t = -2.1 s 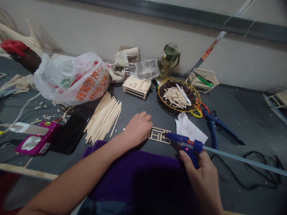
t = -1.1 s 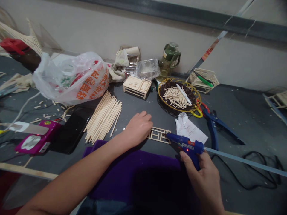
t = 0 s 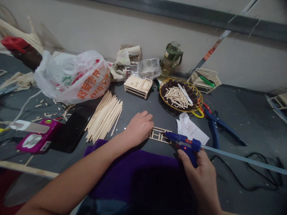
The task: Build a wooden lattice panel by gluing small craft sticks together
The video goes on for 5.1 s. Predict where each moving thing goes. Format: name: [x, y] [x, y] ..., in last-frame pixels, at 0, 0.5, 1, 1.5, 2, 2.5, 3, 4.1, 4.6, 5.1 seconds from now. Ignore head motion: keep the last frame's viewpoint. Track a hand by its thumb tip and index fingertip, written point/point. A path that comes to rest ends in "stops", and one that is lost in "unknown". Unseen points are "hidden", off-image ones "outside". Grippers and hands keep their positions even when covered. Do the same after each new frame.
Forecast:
blue hot glue gun: [186, 144] [186, 144] [186, 145] [186, 145] [179, 140] [177, 139] [177, 140] [178, 141] [175, 138] [174, 139]
right hand: [180, 150]/[184, 145] [181, 151]/[184, 145] [181, 152]/[185, 147] [181, 153]/[185, 147] [174, 147]/[179, 143] [172, 145]/[177, 142] [172, 146]/[177, 143] [173, 148]/[178, 145] [170, 145]/[174, 141] [170, 144]/[174, 141]

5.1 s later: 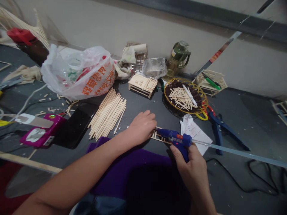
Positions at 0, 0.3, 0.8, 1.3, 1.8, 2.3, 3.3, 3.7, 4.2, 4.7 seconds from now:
blue hot glue gun: [178, 140] [178, 140] [179, 140] [186, 143] [199, 146] [178, 140] [178, 140] [179, 141] [182, 143] [202, 148]
right hand: [173, 145]/[177, 142] [173, 146]/[178, 143] [174, 147]/[178, 143] [180, 150]/[184, 147] [192, 154]/[195, 150] [173, 146]/[177, 144] [173, 146]/[178, 143] [174, 147]/[178, 144] [178, 150]/[182, 146] [196, 155]/[199, 152]

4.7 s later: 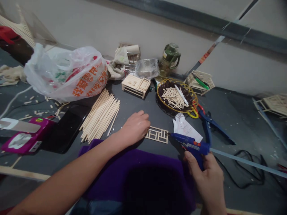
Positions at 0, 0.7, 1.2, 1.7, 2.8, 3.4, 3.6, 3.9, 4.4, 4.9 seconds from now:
blue hot glue gun: [192, 145] [186, 144] [186, 144] [186, 145] [187, 145] [187, 145] [187, 145] [188, 145] [185, 143] [167, 136]
left hand: [148, 127]/[144, 132] [147, 127]/[144, 131] [148, 127]/[144, 131] [147, 127]/[144, 131] [147, 127]/[144, 131] [147, 127]/[144, 131] [147, 127]/[144, 131] [147, 127]/[144, 131] [144, 123]/[146, 127] [139, 121]/[143, 125]
right hand: [187, 152]/[191, 149] [181, 151]/[185, 147] [181, 151]/[186, 145] [182, 151]/[186, 144] [182, 151]/[187, 146] [182, 151]/[186, 148] [182, 151]/[186, 147] [182, 151]/[187, 147] [178, 149]/[182, 146] [162, 144]/[167, 139]

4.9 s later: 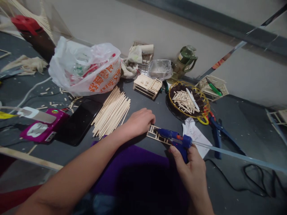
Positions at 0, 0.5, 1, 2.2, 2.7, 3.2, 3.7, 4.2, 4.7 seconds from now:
blue hot glue gun: [178, 140] [178, 145] [157, 149] [157, 149] [160, 150] [166, 148] [166, 149] [205, 156] [215, 145]
left hand: [150, 122]/[153, 126] [149, 123]/[151, 126] [146, 120]/[151, 121] [146, 121]/[151, 121] [147, 120]/[151, 121] [147, 120]/[151, 121] [146, 120]/[151, 121] [149, 121]/[153, 121] [159, 125]/[160, 129]
right hand: [173, 147]/[177, 142] [170, 153]/[176, 145] [158, 157]/[161, 147] [157, 158]/[161, 147] [158, 158]/[163, 149] [161, 155]/[167, 147] [162, 155]/[168, 147] [195, 162]/[197, 158] [214, 151]/[210, 150]

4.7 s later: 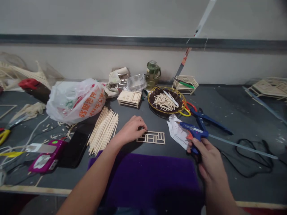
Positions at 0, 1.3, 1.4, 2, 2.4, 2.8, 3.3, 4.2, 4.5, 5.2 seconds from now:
left hand: [144, 129]/[147, 132] [145, 125]/[149, 126] [140, 119]/[142, 120] [132, 115]/[130, 113] [131, 116]/[131, 110] [133, 119]/[135, 115] [134, 120]/[136, 116] [134, 120]/[137, 117] [134, 120]/[137, 117] [132, 116]/[132, 111]
right hand: [192, 138]/[193, 139] [181, 139]/[179, 137] [181, 141]/[177, 140] [177, 142]/[179, 142] [168, 142]/[160, 135] [157, 139]/[150, 136] [160, 137]/[153, 134] [162, 135]/[156, 133] [162, 134]/[158, 132] [173, 133]/[171, 130]

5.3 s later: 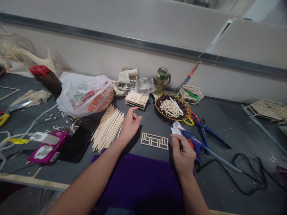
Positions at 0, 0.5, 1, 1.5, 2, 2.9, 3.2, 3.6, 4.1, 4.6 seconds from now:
short wooden craft stick: hidden hidden hidden hidden [160, 94] [145, 101] [154, 136] [153, 134] [152, 135] [154, 137]
left hand: [140, 118]/[138, 110] [142, 121]/[145, 118] [139, 119]/[141, 113] [140, 120]/[143, 113] [140, 118]/[142, 112] [138, 117]/[138, 112] [143, 121]/[147, 120] [144, 123]/[148, 122] stops
right hand: [174, 140]/[171, 136] [167, 141]/[161, 135] [173, 112]/[171, 113] [169, 105]/[165, 105] [161, 95]/[162, 98] [145, 103]/[145, 104] [156, 135]/[154, 138] [155, 135]/[152, 137] [156, 136]/[151, 136] [156, 136]/[153, 137]

